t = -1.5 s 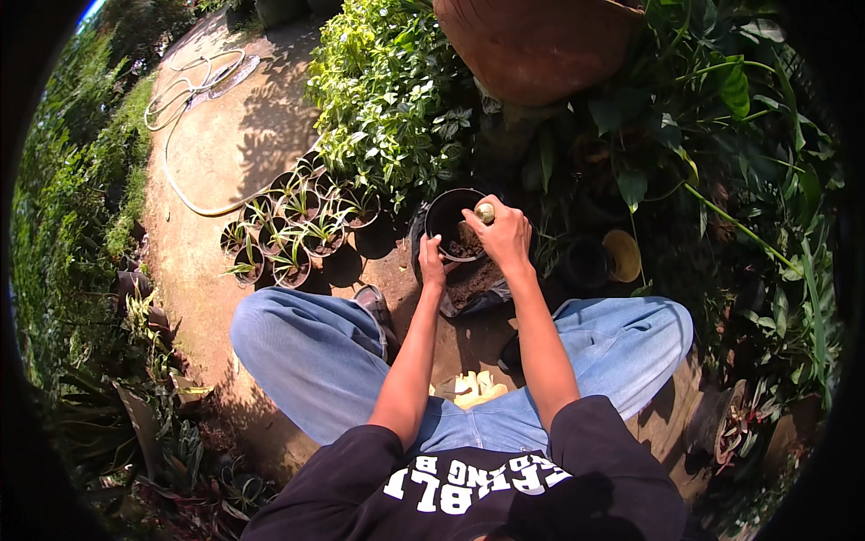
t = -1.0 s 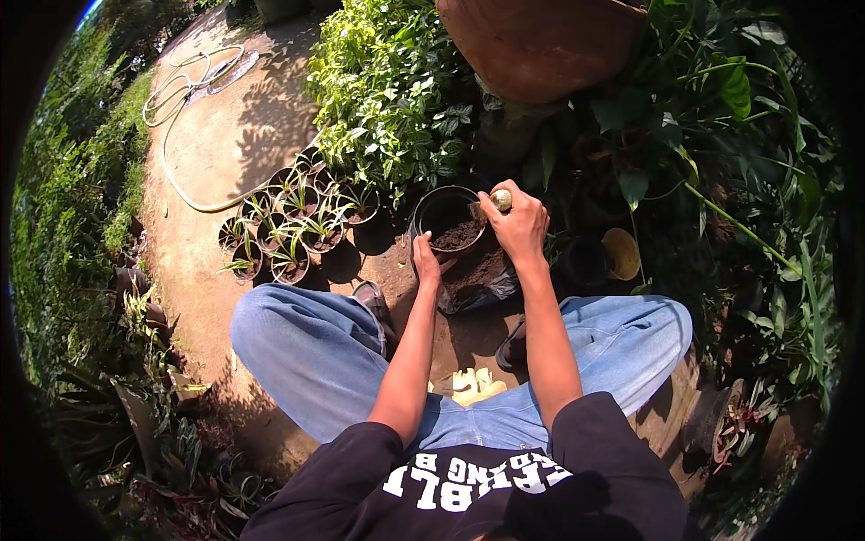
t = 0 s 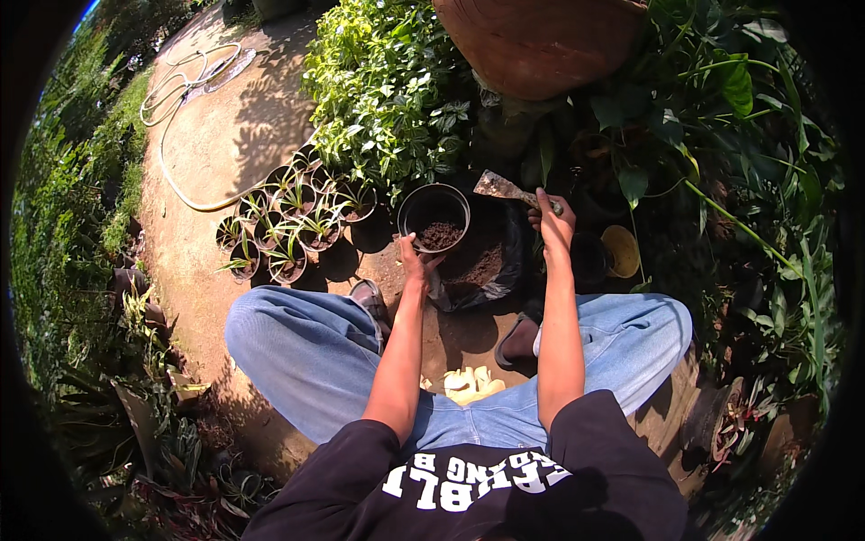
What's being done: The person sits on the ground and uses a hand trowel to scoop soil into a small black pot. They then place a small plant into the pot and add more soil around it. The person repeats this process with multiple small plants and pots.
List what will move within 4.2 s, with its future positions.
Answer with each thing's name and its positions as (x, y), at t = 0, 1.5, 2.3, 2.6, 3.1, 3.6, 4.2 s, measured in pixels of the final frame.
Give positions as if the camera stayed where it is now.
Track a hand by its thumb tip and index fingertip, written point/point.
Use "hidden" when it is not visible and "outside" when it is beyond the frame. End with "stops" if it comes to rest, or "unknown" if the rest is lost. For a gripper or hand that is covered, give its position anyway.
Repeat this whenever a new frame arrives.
small black plastic pot: (434, 218) (414, 215) (406, 217) (413, 213) (422, 208) (438, 214) (452, 216)
flat metal hand trowel: (516, 193) (464, 265) (463, 245) (469, 248) (472, 253) (504, 205) (493, 201)
left hand: (411, 235)/(419, 231) (391, 230)/(403, 225) (382, 232)/(395, 227) (390, 227)/(404, 222) (398, 224)/(405, 223) (415, 221)/(414, 222) (426, 222)/(431, 223)
right hand: (538, 190)/(538, 198) (465, 269)/(464, 276) (461, 245)/(458, 247) (468, 245)/(466, 250) (473, 254)/(468, 256) (519, 220)/(513, 224) (513, 219)/(507, 219)

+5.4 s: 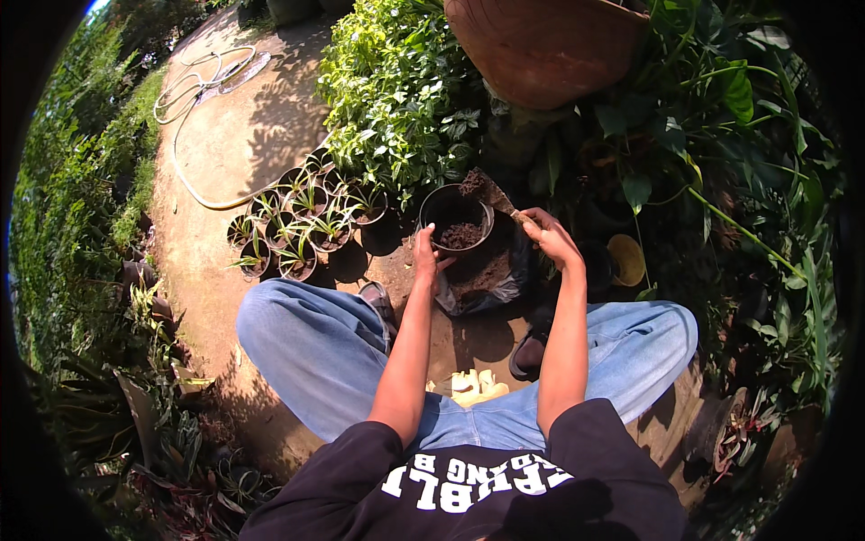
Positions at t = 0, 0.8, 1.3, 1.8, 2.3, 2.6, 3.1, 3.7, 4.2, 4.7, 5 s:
small black plastic pot: (456, 219) (448, 214) (441, 212) (447, 216) (437, 212) (443, 215) (437, 215) (420, 221) (413, 224) (421, 219) (426, 218)
flat metal hand trowel: (506, 206) (503, 217) (522, 209) (496, 218) (528, 232) (509, 272) (494, 283) (478, 274) (467, 259) (478, 267) (486, 255)
left hand: (431, 226)/(436, 228) (424, 222)/(425, 222) (416, 224)/(423, 225) (423, 225)/(428, 225) (411, 225)/(418, 225) (417, 225)/(422, 227) (411, 226)/(418, 226) (397, 233)/(404, 234) (389, 236)/(398, 238) (398, 231)/(401, 232) (402, 229)/(405, 229)
right hand: (522, 224)/(520, 217) (524, 239)/(527, 221) (544, 232)/(548, 215) (527, 227)/(519, 234) (550, 241)/(545, 249) (523, 274)/(520, 284) (502, 285)/(498, 295) (481, 275)/(477, 281) (467, 258)/(465, 266) (482, 266)/(477, 272) (496, 262)/(491, 266)

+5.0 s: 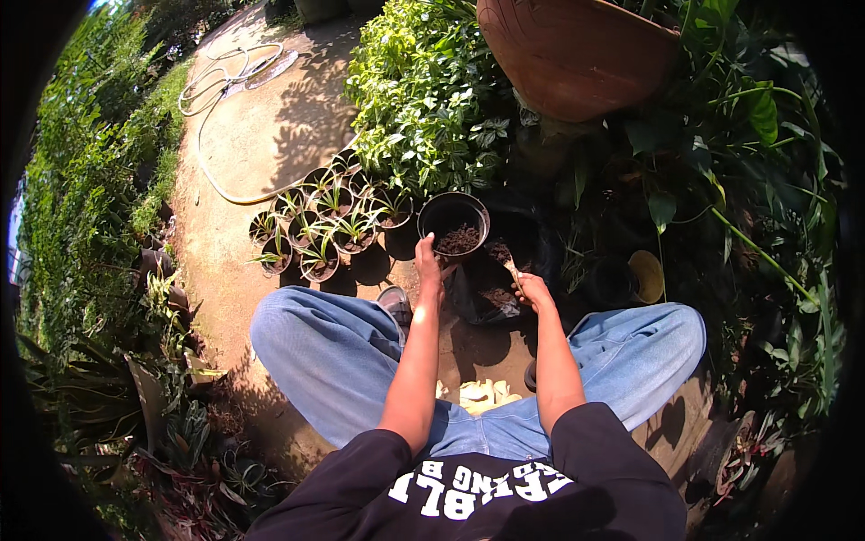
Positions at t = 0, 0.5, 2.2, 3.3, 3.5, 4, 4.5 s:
small black plastic pot: (453, 226) (479, 229) (488, 228) (490, 230) (487, 229) (481, 227) (471, 224)
flat metal hand trowel: (510, 265) (545, 224) (527, 217) (533, 218) (538, 206) (529, 282) (520, 288)
left hand: (429, 235)/(431, 235) (455, 236)/(452, 239) (463, 233)/(462, 233) (464, 233)/(467, 234) (461, 234)/(464, 235) (456, 233)/(458, 235) (447, 234)/(447, 232)
right hand: (519, 273)/(513, 277) (562, 237)/(552, 244) (544, 234)/(540, 229) (552, 236)/(550, 224) (557, 231)/(552, 225) (539, 283)/(534, 294) (526, 292)/(523, 302)

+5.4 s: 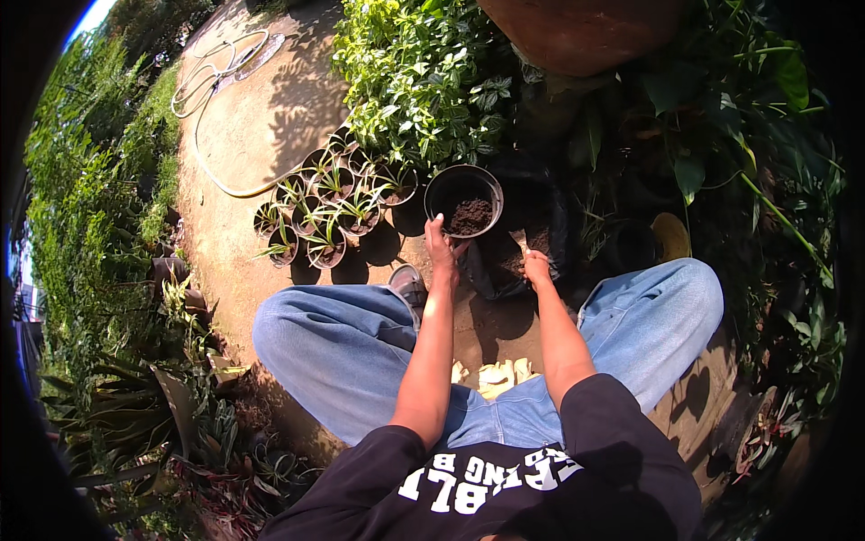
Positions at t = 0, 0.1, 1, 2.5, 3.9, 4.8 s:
small black plastic pot: (464, 202) (465, 201) (468, 197) (481, 195) (488, 199) (488, 199)
flat metal hand trowel: (523, 245) (524, 244) (525, 243) (524, 193) (526, 183) (536, 182)
left hand: (438, 217)/(441, 213) (437, 216)/(441, 213) (442, 213)/(446, 209) (452, 210)/(455, 206) (459, 210)/(465, 207) (459, 209)/(466, 208)
right hand: (526, 249)/(523, 253) (526, 247)/(522, 252) (530, 248)/(524, 248) (549, 206)/(541, 200) (553, 200)/(547, 192) (561, 211)/(561, 194)

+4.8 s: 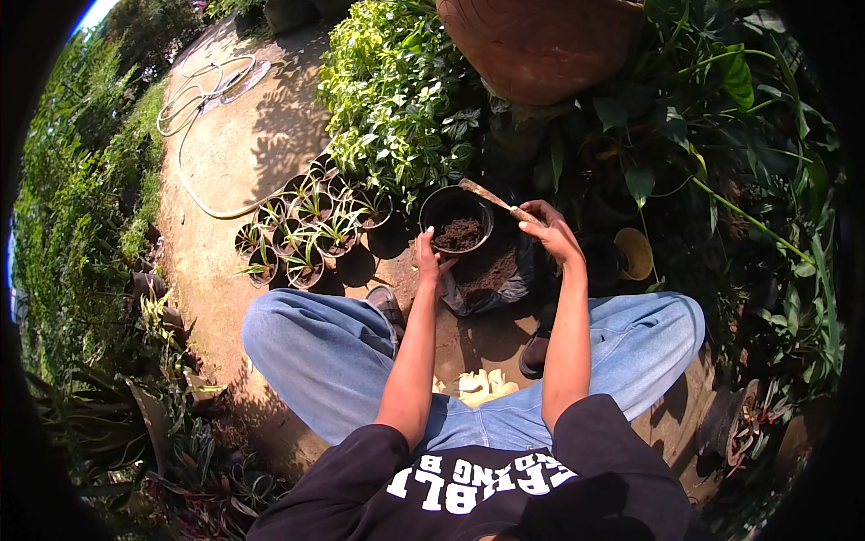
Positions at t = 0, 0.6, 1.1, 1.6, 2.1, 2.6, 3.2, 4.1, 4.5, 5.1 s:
small black plastic pot: (456, 220) (442, 218) (442, 218) (455, 215) (472, 217) (472, 217) (465, 214) (470, 213) (472, 220) (475, 223)
flat metal hand trowel: (499, 202) (526, 200) (511, 215) (495, 206) (483, 220) (489, 215) (491, 213) (493, 213) (490, 217) (487, 228)
left hand: (429, 230)/(436, 230) (414, 229)/(429, 228) (415, 230)/(424, 230) (428, 227)/(434, 222) (444, 225)/(442, 217) (446, 227)/(443, 219) (436, 227)/(437, 220) (442, 228)/(438, 219) (445, 235)/(440, 220) (448, 239)/(446, 224)
right hand: (522, 226)/(522, 211) (550, 220)/(545, 211) (539, 206)/(540, 212) (499, 193)/(512, 193) (480, 208)/(494, 206) (489, 208)/(502, 205) (495, 208)/(509, 208) (497, 213)/(507, 213) (495, 215)/(504, 215) (489, 227)/(499, 232)

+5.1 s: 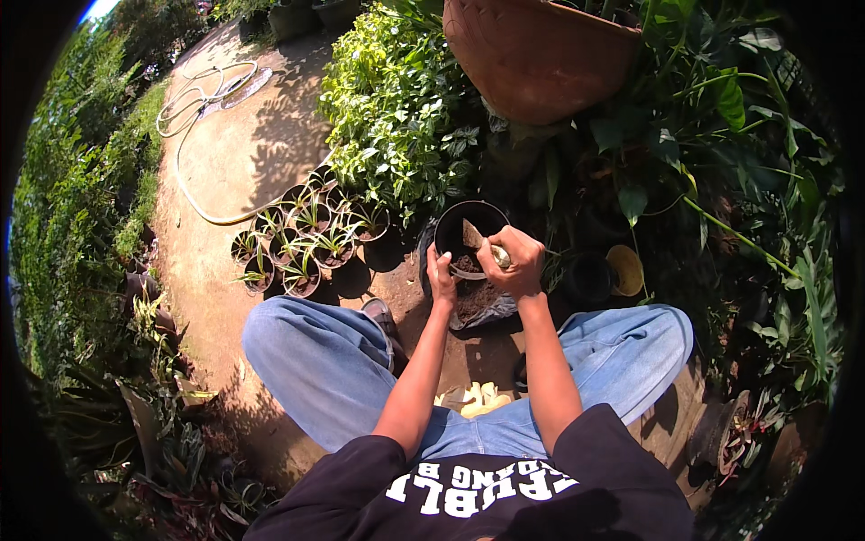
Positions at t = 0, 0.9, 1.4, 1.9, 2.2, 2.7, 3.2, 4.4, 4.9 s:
flat metal hand trowel: (485, 245) (497, 245) (488, 243) (491, 240) (503, 238) (493, 240) (485, 243) (498, 238) (499, 230)
left hand: (446, 254)/(444, 239) (433, 253)/(427, 243) (441, 254)/(442, 241) stops
right hand: (487, 243)/(497, 249) (500, 236)/(510, 242) (494, 229)/(504, 236) (499, 225)/(509, 233) (508, 224)/(518, 229) (498, 225)/(508, 231) (488, 241)/(495, 245) (497, 231)/(508, 234) (509, 223)/(519, 226)

